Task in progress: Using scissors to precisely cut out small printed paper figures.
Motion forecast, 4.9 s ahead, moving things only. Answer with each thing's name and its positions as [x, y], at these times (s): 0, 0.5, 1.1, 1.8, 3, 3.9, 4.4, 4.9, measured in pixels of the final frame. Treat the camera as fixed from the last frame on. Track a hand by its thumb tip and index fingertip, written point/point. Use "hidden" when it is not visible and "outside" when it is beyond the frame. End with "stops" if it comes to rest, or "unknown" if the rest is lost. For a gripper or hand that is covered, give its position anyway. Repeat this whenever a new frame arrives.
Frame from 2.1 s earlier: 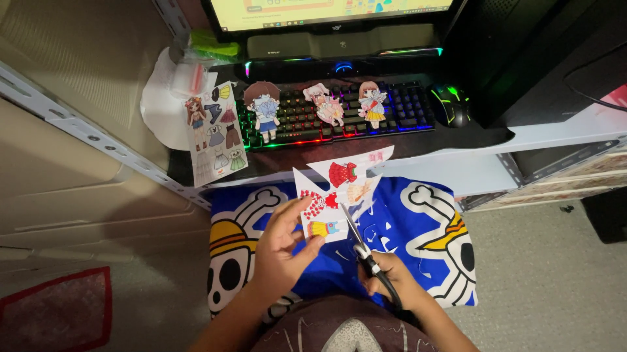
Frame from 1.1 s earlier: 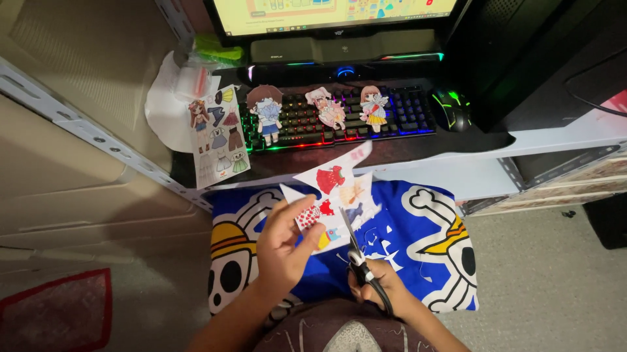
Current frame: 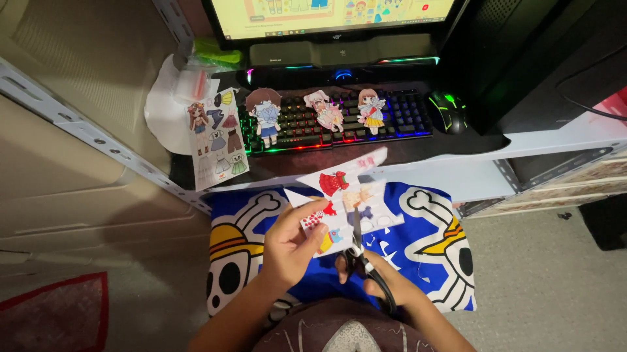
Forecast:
black-handled scissors: [359, 256] [347, 254] [360, 254] [356, 253] [428, 233] [386, 254] [365, 263] [368, 252]
paper printed with colorful dresses, including a red polka-dot dress: [341, 206] [323, 187] [322, 188] [329, 206] [342, 203] [336, 191] [340, 192] [350, 205]
left hand: [323, 226]/[323, 203] [302, 210]/[306, 193] [303, 209]/[302, 188] [327, 232]/[324, 206] [338, 229]/[330, 206] [326, 217]/[318, 192] [334, 222]/[325, 195] [343, 231]/[338, 202]
right hand: [368, 285]/[341, 274] [363, 284]/[337, 284] [382, 289]/[357, 281] [376, 288]/[341, 280] [424, 274]/[398, 261] [379, 293]/[361, 269] [378, 299]/[357, 292] [382, 287]/[353, 285]

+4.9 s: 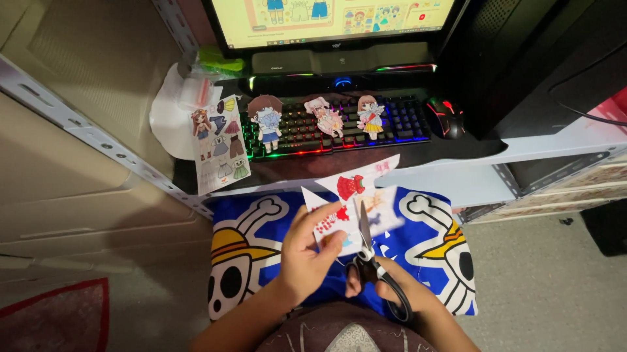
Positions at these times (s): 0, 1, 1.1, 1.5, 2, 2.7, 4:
black-handled scissors: [367, 254] [369, 257] [369, 258] [372, 257] [373, 257] [370, 256] [387, 265]
paper printed with colorful dresses, including a red polka-dot dress: [349, 208] [346, 211] [346, 213] [347, 214] [346, 216] [342, 220] [332, 231]
left hand: [342, 234]/[337, 206] [347, 242]/[335, 214] [349, 243]/[336, 214] [349, 246]/[339, 215] [348, 249]/[341, 215] [345, 248]/[339, 215] [324, 240]/[339, 216]
right hand: [381, 288]/[353, 288] [372, 281]/[349, 285] [373, 281]/[351, 286] [377, 285]/[360, 285] [377, 287]/[365, 286] [374, 289]/[365, 291] [387, 306]/[401, 306]

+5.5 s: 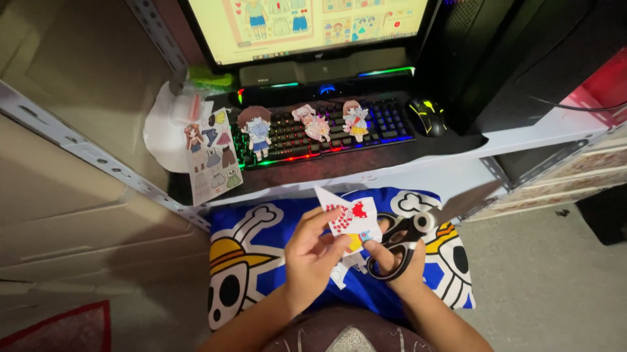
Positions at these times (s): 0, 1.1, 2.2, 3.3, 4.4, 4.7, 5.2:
black-handled scissors: [419, 226] [375, 239] [361, 244] [361, 249] [371, 273] [381, 253] [359, 255]
paper printed with colorful dresses, including a red polka-dot dress: [351, 221] [331, 204] [331, 206] [342, 214] [340, 249] [343, 214] [329, 204]
left hand: [347, 240]/[338, 212] [307, 214]/[304, 198] [315, 224]/[312, 201] [329, 230]/[329, 204] [338, 245]/[344, 231] [332, 221]/[330, 196] [322, 214]/[319, 198]
right hand: [367, 242]/[379, 233] [380, 282]/[357, 263] [373, 285]/[339, 249] [373, 283]/[362, 282] [376, 293]/[377, 308] [391, 280]/[364, 279] [372, 288]/[337, 245]

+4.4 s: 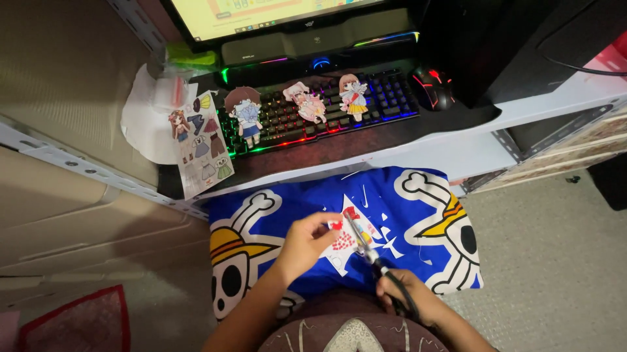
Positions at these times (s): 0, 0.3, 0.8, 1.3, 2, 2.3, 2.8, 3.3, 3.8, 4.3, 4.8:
black-handled scissors: [374, 259] [383, 244] [359, 251] [350, 255] [353, 245] [353, 250] [353, 246] stops
paper printed with colorful dresses, including a red polka-dot dress: [340, 238] [340, 205] [324, 199] [310, 198] [319, 210] stops
left hand: [338, 234]/[344, 219] [329, 214]/[326, 187] [317, 210]/[312, 192] [315, 212]/[289, 198] [323, 224]/[313, 207] [322, 225]/[314, 206] [321, 225]/[315, 204] [322, 224]/[314, 204] [327, 225]/[321, 200] stops
right hand: [379, 280]/[381, 295] [394, 274]/[366, 270] [373, 289]/[336, 239] [353, 294]/[336, 263] [361, 284]/[330, 231] [360, 288]/[341, 270] [360, 285]/[334, 265] [361, 286]/[347, 273] [362, 286]/[346, 267] [365, 288]/[348, 269] [365, 288]/[348, 272]

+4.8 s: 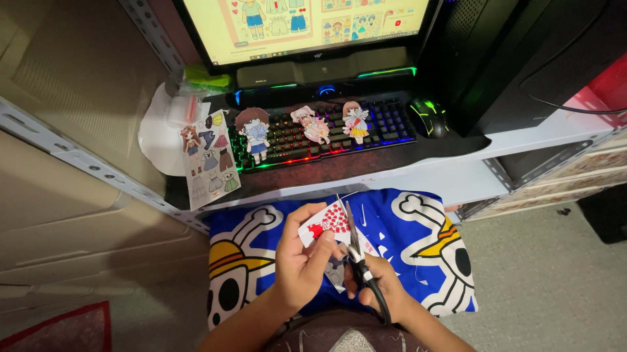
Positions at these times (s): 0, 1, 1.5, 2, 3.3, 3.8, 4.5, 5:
paper printed with colorful dresses, including a red polka-dot dress: [326, 223] [333, 227] [332, 227] [332, 226] [337, 226] stops
left hand: [329, 234]/[324, 210] [337, 237]/[331, 211] [336, 238]/[330, 212] [334, 237]/[329, 211] [338, 237]/[336, 211] stops

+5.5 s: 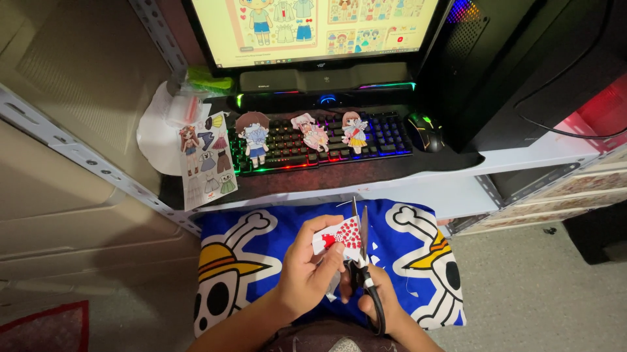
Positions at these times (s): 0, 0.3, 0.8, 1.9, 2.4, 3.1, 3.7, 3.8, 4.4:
paper printed with colorful dresses, including a red polka-dot dress: [339, 238] [338, 237] [340, 239] [339, 243] [342, 244] [341, 245] [341, 248] stops
left hand: [339, 248]/[340, 222] [338, 247]/[340, 221] [342, 246]/[345, 223] [341, 249]/[348, 227] [342, 251]/[349, 228] [341, 252]/[349, 230] [341, 253]/[353, 234] [340, 253]/[353, 233] [343, 254]/[358, 235]
right hand: [366, 303]/[344, 284] [367, 302]/[345, 287] [368, 303]/[345, 285] [370, 306]/[347, 287] [368, 306]/[346, 290] [369, 306]/[350, 293] [373, 307]/[353, 289] [373, 307]/[354, 291] [377, 309]/[359, 293]

